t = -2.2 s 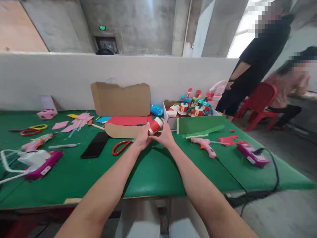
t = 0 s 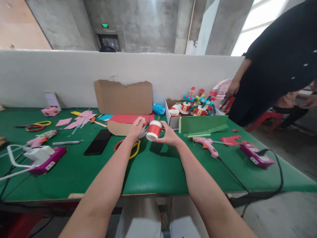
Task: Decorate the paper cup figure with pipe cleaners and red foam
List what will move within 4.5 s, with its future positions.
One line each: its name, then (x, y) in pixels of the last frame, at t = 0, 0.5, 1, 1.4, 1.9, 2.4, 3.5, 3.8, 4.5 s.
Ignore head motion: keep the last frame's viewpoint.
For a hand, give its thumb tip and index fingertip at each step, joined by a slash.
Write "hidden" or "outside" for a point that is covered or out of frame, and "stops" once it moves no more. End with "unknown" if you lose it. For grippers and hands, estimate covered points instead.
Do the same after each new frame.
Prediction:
red and white paper cup: (154, 130) (160, 123) (158, 120) (156, 122) (155, 126) (156, 125) (153, 124) (154, 126) (155, 128)
left hand: (147, 117)/(144, 124) (148, 118)/(148, 122) (152, 120)/(155, 122) (149, 120)/(153, 121) (146, 117)/(154, 122) (155, 129)/(152, 114) (155, 129)/(149, 112) (157, 131)/(151, 114) (157, 133)/(153, 115)
right hand: (152, 141)/(155, 123) (155, 131)/(164, 116) (156, 129)/(163, 114) (162, 123)/(159, 120) (156, 127)/(162, 117) (157, 129)/(159, 118) (158, 126)/(159, 119) (157, 126)/(157, 125) (160, 124)/(159, 127)

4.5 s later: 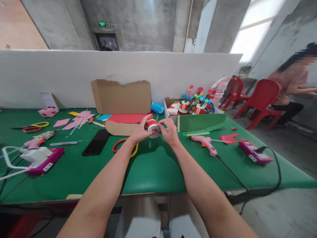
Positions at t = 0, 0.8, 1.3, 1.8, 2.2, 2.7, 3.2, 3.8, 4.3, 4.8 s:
left hand: (156, 132)/(151, 114) (155, 130)/(149, 113) (155, 130)/(149, 113) (153, 126)/(146, 112) (151, 123)/(144, 112) (151, 123)/(145, 112) (155, 127)/(148, 113) (154, 126)/(149, 114) (154, 127)/(149, 114) (152, 124)/(145, 113)
right hand: (158, 123)/(157, 126) (158, 124)/(155, 126) (161, 125)/(158, 125) (163, 118)/(164, 120) (163, 119)/(164, 122) (161, 120)/(161, 121) (159, 122)/(160, 123) (160, 121)/(162, 124) (162, 120)/(164, 125) (164, 118)/(166, 124)

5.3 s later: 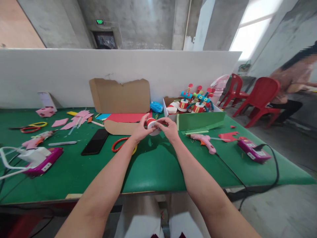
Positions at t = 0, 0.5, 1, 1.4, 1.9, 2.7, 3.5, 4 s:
red and white paper cup: (153, 126) (150, 120) (158, 121) (155, 124) (154, 122) (153, 121) (156, 125) (157, 127)
left hand: (156, 128)/(149, 113) (154, 126)/(146, 108) (162, 134)/(158, 114) (156, 124)/(146, 109) (156, 125)/(149, 112) (152, 123)/(148, 114) (159, 130)/(156, 117) (160, 130)/(157, 119)
right hand: (156, 123)/(157, 122) (166, 117)/(165, 122) (165, 120)/(156, 120) (159, 121)/(160, 121) (158, 121)/(157, 119) (156, 125)/(157, 116) (167, 120)/(154, 121) (168, 122)/(153, 121)

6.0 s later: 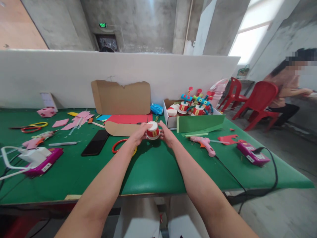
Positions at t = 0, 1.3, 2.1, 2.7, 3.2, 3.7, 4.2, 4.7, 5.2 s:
red and white paper cup: (153, 130) (171, 115) (177, 113) (177, 112) (178, 113) (174, 114) (173, 114) (171, 115) (170, 116)
left hand: (152, 124)/(152, 125) (163, 146)/(164, 135) (177, 140)/(178, 131) (164, 139)/(167, 140) (178, 153)/(179, 142) (162, 158)/(161, 143) (146, 176)/(143, 154) (168, 149)/(168, 137) (160, 166)/(167, 151)
right hand: (160, 121)/(156, 123) (170, 116)/(170, 113) (176, 114)/(175, 113) (177, 114)/(176, 113) (178, 114)/(177, 113) (175, 114)/(174, 114) (173, 115)/(171, 114) (170, 116)/(170, 115) (169, 116)/(169, 115)

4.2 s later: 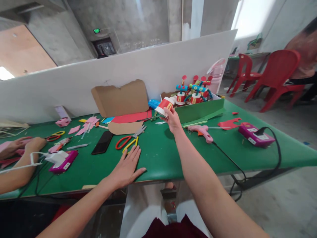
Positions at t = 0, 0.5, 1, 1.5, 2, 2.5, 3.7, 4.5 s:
red and white paper cup: (165, 106) (164, 108) (163, 108) (162, 110) (157, 112) (157, 113) (160, 113) (160, 117)
left hand: (146, 167)/(143, 148) (166, 141)/(166, 130) (158, 157)/(164, 142) (169, 171)/(174, 150) (167, 204)/(175, 169) (162, 183)/(166, 159) (156, 150)/(161, 140) (167, 215)/(178, 198)
right hand: (164, 108)/(164, 107) (162, 109)/(163, 108) (162, 109)/(162, 108) (160, 111)/(161, 109) (155, 114)/(157, 111) (155, 114)/(157, 112) (157, 113)/(160, 112) (157, 117)/(161, 116)

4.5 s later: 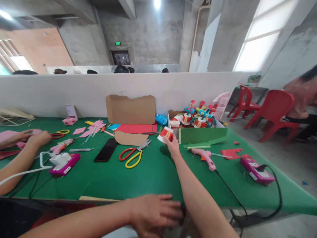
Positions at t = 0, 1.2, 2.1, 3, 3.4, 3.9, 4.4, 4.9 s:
red and white paper cup: (165, 135) (162, 144) stops
left hand: outside/(175, 228) (153, 143)/(162, 137) (147, 143)/(153, 138) (148, 144)/(155, 140) (149, 144)/(155, 140) (161, 147)/(161, 138) (163, 149)/(162, 141) (164, 148)/(163, 141)
right hand: (163, 135)/(166, 134) (160, 145)/(162, 135) (167, 142)/(168, 132) (160, 152)/(159, 140) (160, 154)/(159, 142) (160, 153)/(161, 140) (160, 155)/(160, 142) (162, 149)/(162, 136)

